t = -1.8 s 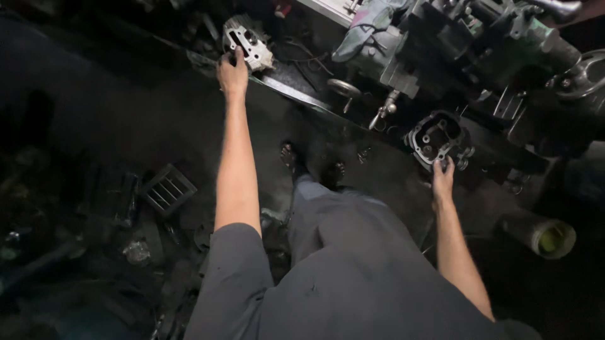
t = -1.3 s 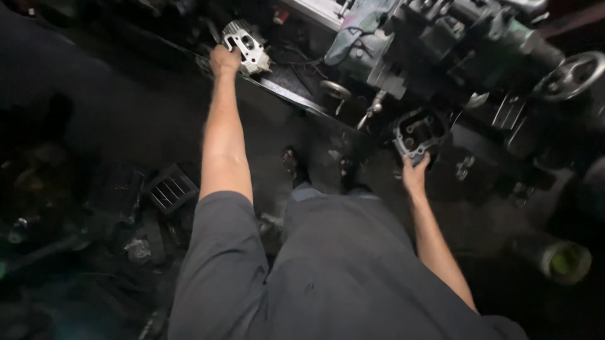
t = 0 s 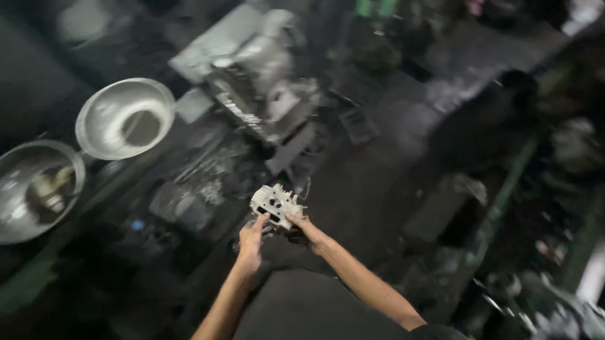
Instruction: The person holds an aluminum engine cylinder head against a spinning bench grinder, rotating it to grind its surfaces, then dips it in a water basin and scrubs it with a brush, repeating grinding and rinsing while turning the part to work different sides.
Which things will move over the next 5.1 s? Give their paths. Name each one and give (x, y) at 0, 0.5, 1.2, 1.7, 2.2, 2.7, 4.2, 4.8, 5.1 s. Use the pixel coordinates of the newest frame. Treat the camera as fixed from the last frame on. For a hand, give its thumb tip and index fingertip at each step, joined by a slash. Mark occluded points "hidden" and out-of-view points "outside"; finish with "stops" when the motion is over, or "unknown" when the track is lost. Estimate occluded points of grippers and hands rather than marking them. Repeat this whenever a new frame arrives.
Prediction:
light aluminum finned cylinder head: (277, 206) (163, 196) (42, 211) outside outside outside outside outside outside
dark-handled brush with yellow bristles: (60, 184) (60, 184) (60, 184) (72, 188) outside (12, 184) (17, 139) (25, 119) outside
left hand: (266, 216)/(268, 218) (172, 217)/(179, 220) (44, 253)/(55, 225) outside outside outside (32, 187)/outside (10, 193)/outside outside
right hand: (288, 214)/(281, 217) (190, 203)/(188, 195) (93, 207)/(81, 190) (96, 188)/(77, 199) outside (29, 191)/(20, 188) (26, 147)/(7, 144) (31, 135)/(19, 130) (1, 183)/outside

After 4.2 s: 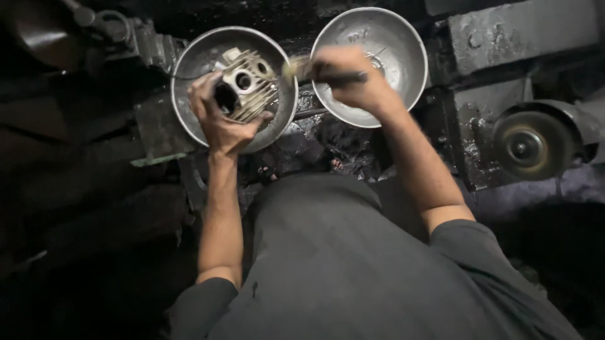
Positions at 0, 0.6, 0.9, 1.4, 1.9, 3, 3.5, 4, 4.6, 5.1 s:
light aluminum finned cylinder head: (246, 86) (228, 84) (208, 78) (221, 83) (210, 71) (183, 73) (211, 81) (213, 72) (204, 73) (197, 69)
dark-handled brush with yellow bristles: (323, 73) (350, 54) (288, 120) (277, 110) (267, 101) (345, 57) (314, 80) (271, 88) (330, 40) (298, 81)
left hand: (275, 111)/(220, 73) (261, 112)/(183, 78) (204, 86)/(161, 81) (241, 97)/(178, 94) (208, 84)/(176, 77) (153, 115)/(165, 78) (190, 107)/(201, 77) (189, 102)/(200, 68) (185, 102)/(193, 72) (189, 96)/(199, 65)
right hand: (313, 78)/(306, 69) (325, 66)/(326, 59) (278, 114)/(273, 112) (297, 31)/(283, 22) (263, 100)/(257, 89) (321, 68)/(327, 65) (276, 88)/(283, 83) (248, 91)/(260, 81) (286, 53)/(303, 50) (281, 83)/(290, 73)

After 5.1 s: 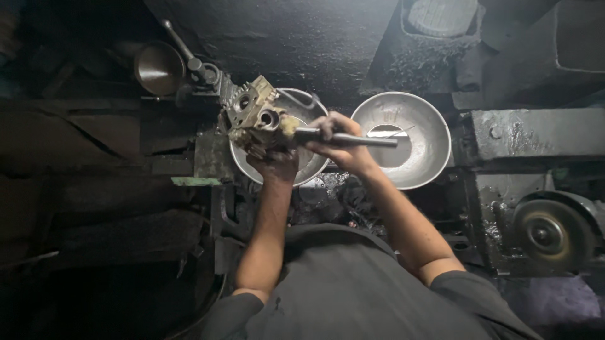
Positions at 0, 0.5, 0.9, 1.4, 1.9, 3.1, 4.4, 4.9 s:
light aluminum finned cylinder head: (257, 117) (259, 131) (255, 137) (252, 151) (251, 168) (339, 181) (517, 310) (503, 292)
dark-handled brush with yellow bristles: (337, 138) (357, 130) (341, 152) (368, 106) (327, 119) hidden (318, 173) (318, 173)
left hand: (245, 135)/(260, 115) (256, 135)/(280, 118) (241, 133)/(269, 110) (238, 137)/(269, 114) (230, 152)/(257, 131) (300, 160)/(325, 154) (513, 323)/(496, 270) (523, 304)/(492, 255)
right hand: (324, 137)/(333, 130) (327, 138)/(342, 134) (312, 151)/(329, 152) (333, 110)/(348, 110) (307, 129)/(321, 119) (365, 258)/(397, 196) (575, 337)/(526, 294) (547, 315)/(510, 288)

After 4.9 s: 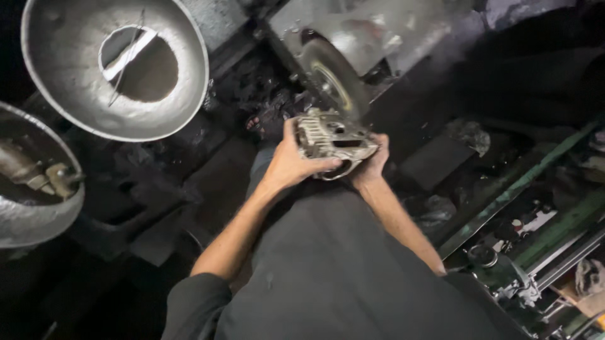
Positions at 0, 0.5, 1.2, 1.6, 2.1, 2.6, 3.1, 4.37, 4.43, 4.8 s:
light aluminum finned cylinder head: (334, 144) (359, 140) (361, 145) (342, 138) (354, 151) (347, 147) (331, 134) (303, 121) (306, 122) (307, 123)
left hand: (336, 162)/(305, 119) (359, 154)/(324, 115) (361, 154)/(327, 116) (344, 149)/(310, 111) (357, 173)/(326, 124) (363, 173)/(318, 127) (347, 161)/(303, 122) (309, 137)/(273, 98) (312, 136)/(276, 98) (314, 137)/(276, 99)
right hand: (379, 131)/(349, 123) (399, 129)/(370, 120) (398, 134)/(370, 123) (384, 130)/(360, 116) (396, 147)/(370, 133) (388, 128)/(358, 121) (369, 110)/(339, 101) (347, 111)/(315, 94) (349, 112)/(317, 96) (351, 115)/(317, 101)

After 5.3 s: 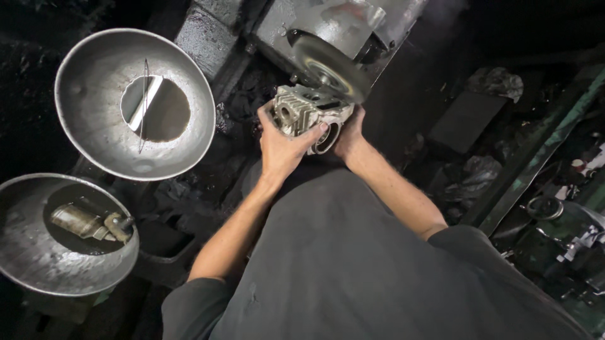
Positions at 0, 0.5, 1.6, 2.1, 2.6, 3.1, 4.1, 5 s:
light aluminum finned cylinder head: (313, 116) (354, 127) (360, 127) (378, 138) (362, 136) (381, 127) (366, 128) (360, 129)
left hand: (323, 127)/(279, 102) (362, 137)/(321, 102) (363, 134)/(330, 101) (356, 154)/(357, 121) (334, 139)/(341, 121) (353, 121)/(360, 111) (340, 119)/(340, 106) (350, 140)/(331, 107)
right hand: (356, 96)/(319, 91) (389, 109)/(364, 102) (399, 108)/(372, 101) (426, 135)/(414, 120) (395, 144)/(404, 125) (412, 134)/(423, 123) (396, 134)/(403, 121) (401, 115)/(382, 109)

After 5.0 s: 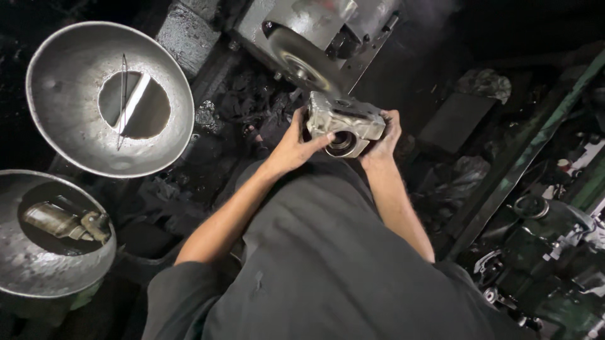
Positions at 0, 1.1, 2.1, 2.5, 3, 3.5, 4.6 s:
light aluminum finned cylinder head: (344, 126) (325, 118) (336, 128) (323, 141) (320, 168) (290, 156) (314, 119)
left hand: (333, 136)/(315, 104) (329, 132)/(295, 106) (324, 144)/(297, 117) (306, 188)/(290, 162) (283, 143)/(307, 135) (266, 129)/(287, 118) (314, 128)/(280, 107)
right hand: (385, 112)/(366, 106) (367, 87)/(344, 90) (378, 102)/(349, 105) (352, 110)/(315, 113) (330, 120)/(293, 134) (337, 177)/(331, 139) (339, 128)/(324, 112)

